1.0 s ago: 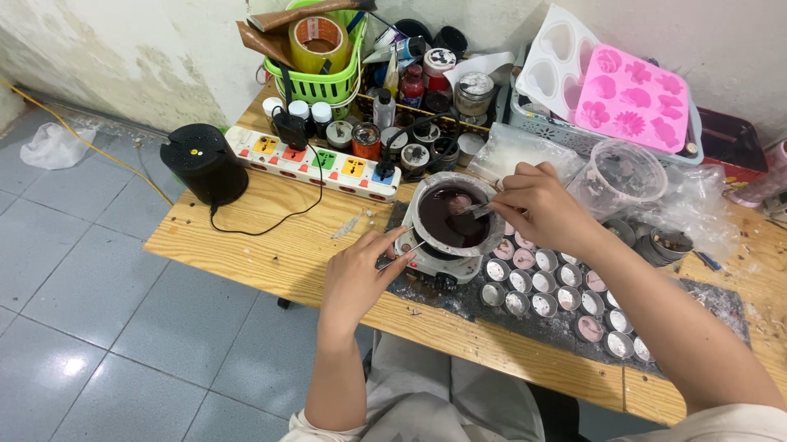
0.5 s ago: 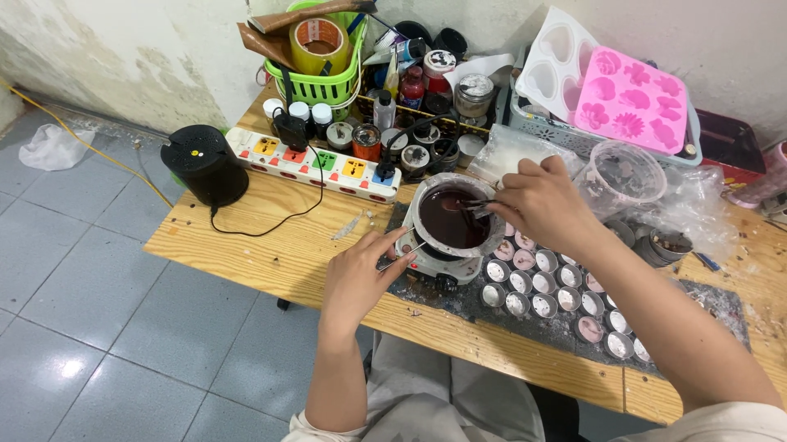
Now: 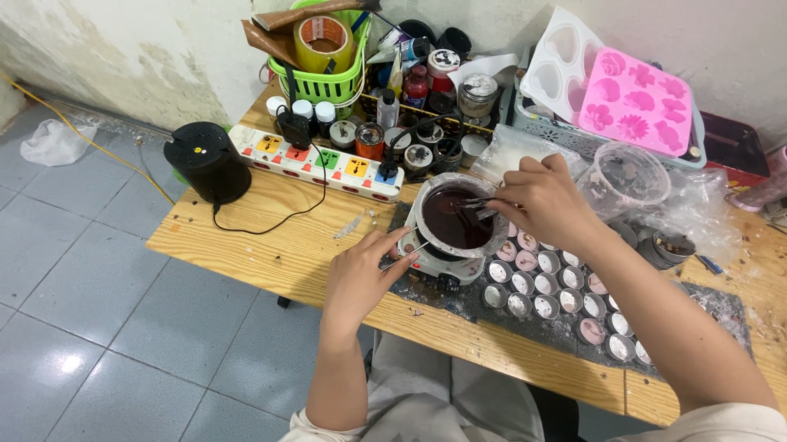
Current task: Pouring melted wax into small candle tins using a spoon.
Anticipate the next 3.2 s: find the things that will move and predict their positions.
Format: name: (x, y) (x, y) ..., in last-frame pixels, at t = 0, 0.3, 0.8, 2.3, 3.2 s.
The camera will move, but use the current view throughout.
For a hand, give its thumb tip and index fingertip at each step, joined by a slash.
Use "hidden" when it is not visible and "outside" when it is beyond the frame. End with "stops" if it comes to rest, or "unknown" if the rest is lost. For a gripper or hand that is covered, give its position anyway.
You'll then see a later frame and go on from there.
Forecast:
metal spoon: (475, 205) (468, 203) (468, 204) (460, 196) (493, 243)
right hand: (491, 209)/(498, 203) (487, 206)/(492, 206) (495, 212)/(502, 205) (483, 200)/(493, 198) (527, 271)/(532, 268)

